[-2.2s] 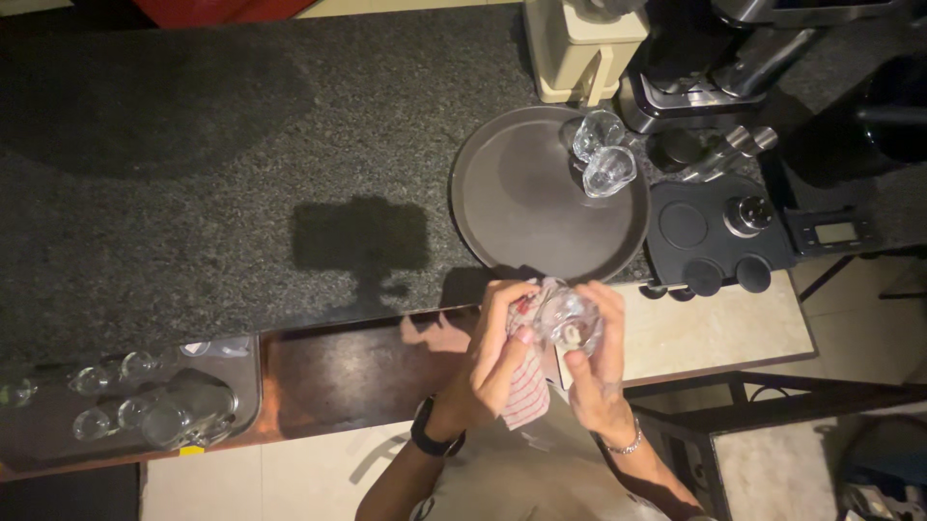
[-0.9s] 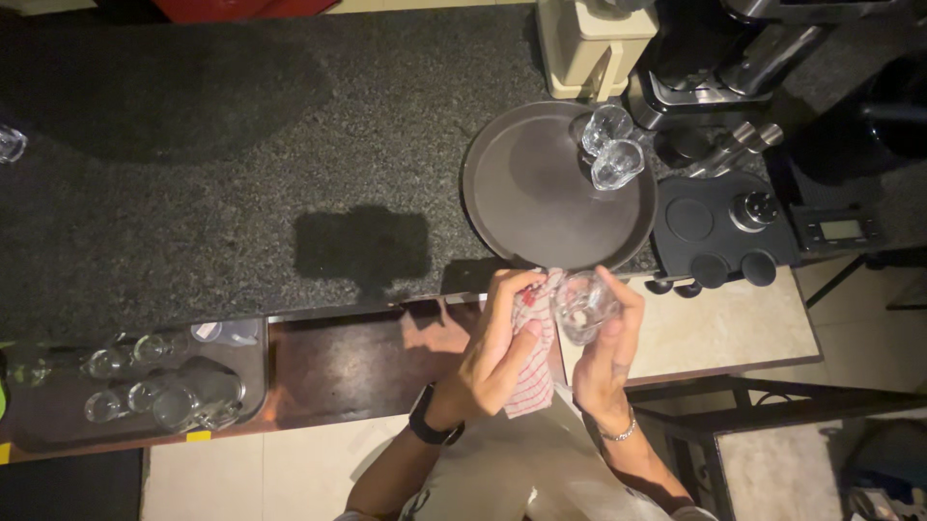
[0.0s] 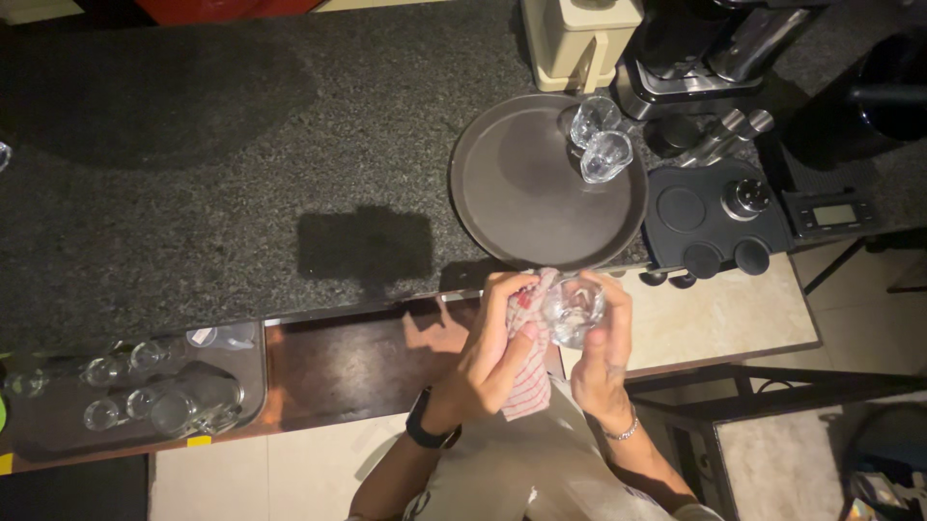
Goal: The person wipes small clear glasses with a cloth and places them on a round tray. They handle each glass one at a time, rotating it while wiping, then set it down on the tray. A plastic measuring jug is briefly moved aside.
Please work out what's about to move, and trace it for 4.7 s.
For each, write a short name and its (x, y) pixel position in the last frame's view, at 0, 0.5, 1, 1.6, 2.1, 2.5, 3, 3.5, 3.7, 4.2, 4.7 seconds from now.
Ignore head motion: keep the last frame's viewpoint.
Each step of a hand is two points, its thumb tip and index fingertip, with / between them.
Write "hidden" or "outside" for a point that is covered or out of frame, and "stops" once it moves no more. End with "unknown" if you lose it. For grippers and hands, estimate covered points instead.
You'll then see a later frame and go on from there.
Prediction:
small clear glass: (575, 310) (576, 304) (570, 306) (572, 309) (586, 296) (568, 274) (567, 269) (569, 263) (579, 252) (541, 278) (541, 267)
red and white checked cloth: (529, 356) (529, 359) (535, 357) (533, 360) (533, 353) (534, 326) (535, 325) (532, 318) (535, 321) (513, 328) (504, 325)
left hand: (528, 328)/(532, 277) (525, 327)/(532, 277) (531, 320)/(533, 277) (533, 319)/(530, 279) (540, 321)/(542, 285) (523, 290)/(516, 251) (528, 283)/(520, 242) (525, 281)/(517, 243) (535, 289)/(525, 247) (499, 263)/(509, 235) (487, 273)/(498, 243)
right hand: (597, 334)/(588, 277) (596, 325)/(590, 271) (596, 332)/(598, 276) (538, 345)/(596, 281) (582, 320)/(593, 263) (552, 301)/(589, 232) (557, 303)/(580, 234) (545, 288)/(587, 228) (560, 278)/(596, 219) (522, 298)/(554, 258) (523, 286)/(557, 239)

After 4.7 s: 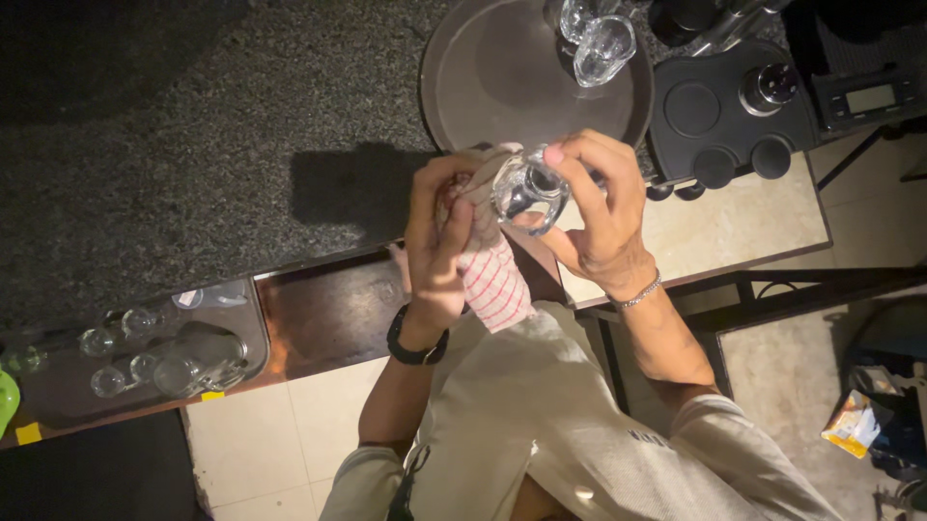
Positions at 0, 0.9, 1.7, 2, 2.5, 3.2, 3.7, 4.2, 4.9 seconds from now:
small clear glass: (530, 191) (523, 213) (550, 197) (554, 184) (555, 193) (568, 215) (571, 240) (559, 244) (559, 260)
red and white checked cloth: (488, 263) (492, 273) (503, 261) (516, 256) (514, 272) (523, 284) (514, 289) (510, 274) (510, 273)
left hand: (463, 205)/(476, 166) (469, 217)/(475, 175) (493, 221)/(493, 182) (508, 218)/(492, 175) (506, 232)/(502, 184) (515, 240)/(510, 193) (507, 248)/(513, 211) (503, 252)/(507, 211) (508, 245)/(519, 209)
right hand: (510, 215)/(547, 155) (506, 239)/(545, 172) (540, 238)/(607, 144) (582, 215)/(565, 145) (545, 239)/(557, 137) (582, 265)/(591, 173) (535, 281)/(573, 187) (546, 290)/(576, 182) (535, 301)/(582, 193)

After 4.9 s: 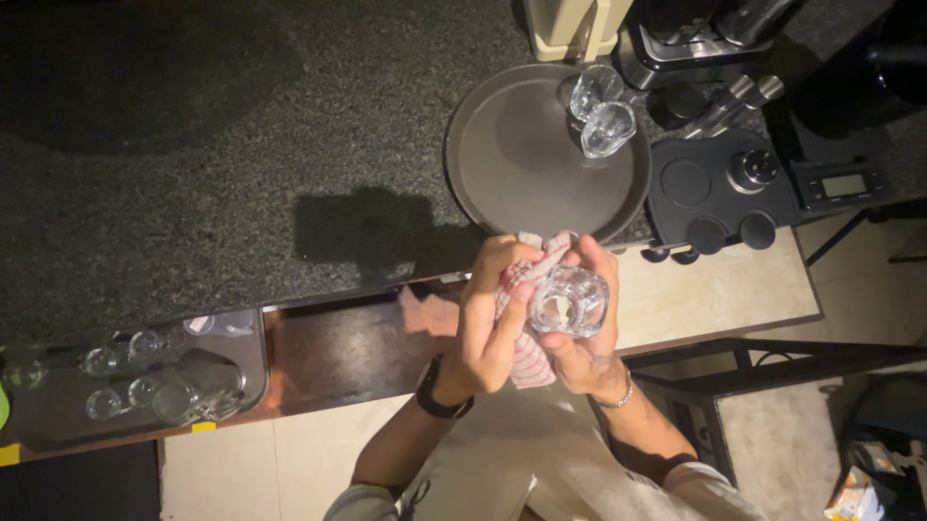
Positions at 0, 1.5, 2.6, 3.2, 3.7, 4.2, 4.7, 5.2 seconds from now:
small clear glass: (569, 302) (589, 282) (570, 266) (579, 256) (569, 263) (571, 268) (563, 264) (554, 258)
red and white checked cloth: (527, 311) (532, 332) (527, 264) (539, 268) (540, 268) (536, 269) (526, 262) (517, 255)
left hand: (526, 286)/(536, 255) (533, 299)/(538, 262) (537, 282)/(531, 230) (530, 284)/(544, 253) (524, 278)/(531, 269) (521, 282)/(537, 272) (523, 274)/(526, 266) (516, 265)/(521, 256)
right hand: (547, 339)/(590, 245) (578, 315)/(598, 239) (539, 303)/(586, 214) (551, 279)/(580, 253) (538, 290)/(574, 250) (540, 290)/(560, 236) (529, 288)/(548, 231) (526, 293)/(555, 239)

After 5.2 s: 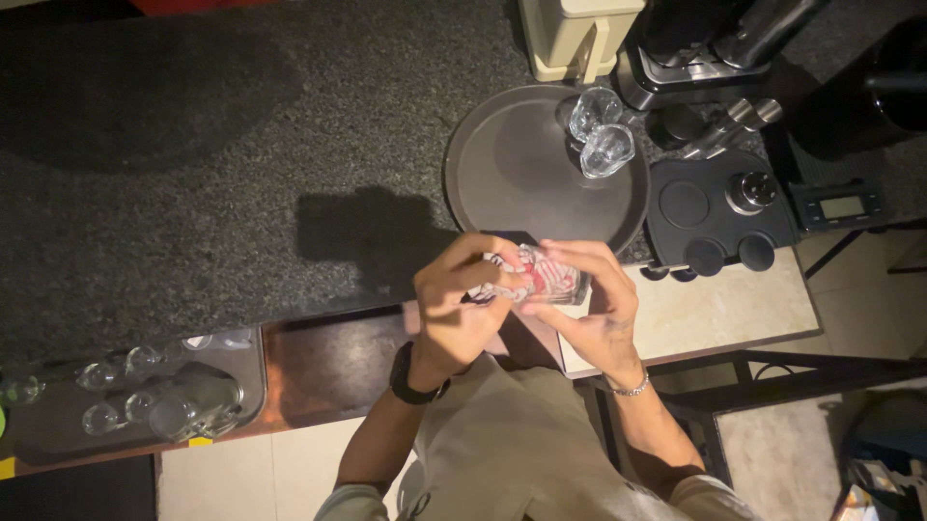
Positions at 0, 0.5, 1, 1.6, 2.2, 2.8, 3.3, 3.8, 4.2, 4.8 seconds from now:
small clear glass: (555, 276) (553, 278) (554, 285) (584, 277) (563, 282) (542, 266) (541, 161) (508, 130) (508, 123) (493, 131)
red and white checked cloth: (519, 276) (517, 282) (519, 289) (518, 287) (533, 336) (502, 320) (368, 162) (355, 202) stops
left hand: (517, 284)/(522, 276) (517, 290)/(522, 280) (520, 303)/(520, 297) (504, 309)/(509, 290) (515, 298)/(517, 252) (490, 287)/(484, 248) (392, 183)/(387, 166) (491, 180)/(474, 126) (492, 173)/(483, 107) (488, 177)/(465, 110)
right hand: (527, 311)/(556, 257) (523, 315)/(555, 267) (525, 323)/(551, 265) (546, 306)/(588, 247) (544, 317)/(589, 251) (519, 295)/(555, 237) (517, 184)/(562, 135) (485, 147)/(524, 99) (484, 154)/(521, 90) (494, 167)/(507, 92)

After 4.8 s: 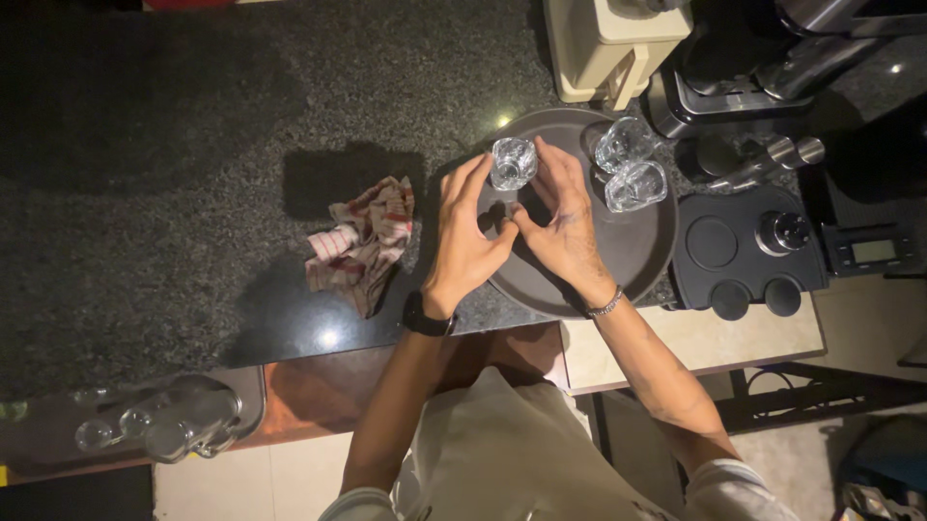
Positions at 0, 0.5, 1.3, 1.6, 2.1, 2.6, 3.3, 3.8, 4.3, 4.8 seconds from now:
red and white checked cloth: (364, 243) (364, 243) (364, 243) (364, 243) (364, 243) (364, 243) (364, 243) (364, 243) (364, 243) (376, 223)
small clear glass: hidden hidden outside outside outside outside outside outside (161, 223) (309, 258)
left hand: (509, 221)/(489, 152) (503, 213)/(490, 146) (494, 303)/(484, 275) (492, 305)/(486, 278) (484, 299)/(474, 272) (178, 326)/(151, 312) outside outside (115, 256)/(107, 239) (287, 292)/(271, 267)
right hand: (515, 209)/(535, 136) (522, 202)/(538, 131) (528, 322)/(557, 277) (530, 323)/(555, 278) (520, 313)/(544, 270) (248, 296)/(243, 249) outside outside (146, 249)/(135, 187) (329, 254)/(389, 222)

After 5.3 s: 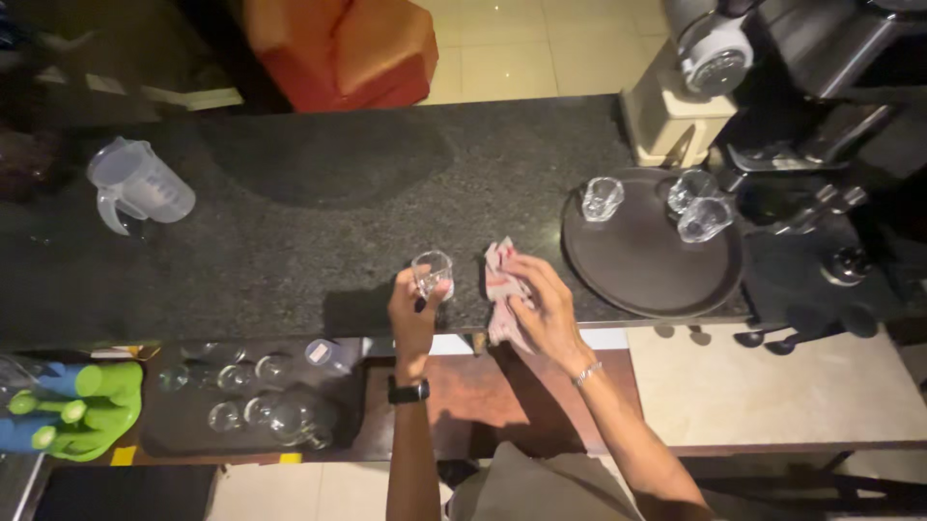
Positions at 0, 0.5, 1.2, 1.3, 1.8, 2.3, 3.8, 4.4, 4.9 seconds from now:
red and white checked cloth: (507, 289) (603, 368) (669, 388) (672, 393) (687, 415) (673, 409) (687, 416) stops
small clear glass: (432, 276) (553, 347) (608, 385) (613, 384) (642, 391) (655, 374) (679, 389) (672, 386) (669, 383)
left hand: (444, 289)/(429, 275) (578, 365)/(563, 340) (652, 404)/(629, 356) (654, 405)/(636, 355) (677, 415)/(667, 359) (693, 391)/(668, 334) (717, 407)/(713, 353) (709, 400)/(690, 353) (708, 401)/(685, 354)
right hand: (514, 299)/(510, 270) (605, 397)/(613, 335) (678, 399)/(678, 364) (676, 401)/(674, 369) (693, 421)/(681, 397) (664, 395)/(665, 370) (685, 392)/(682, 391) (680, 398)/(683, 398) (674, 401)/(682, 400)

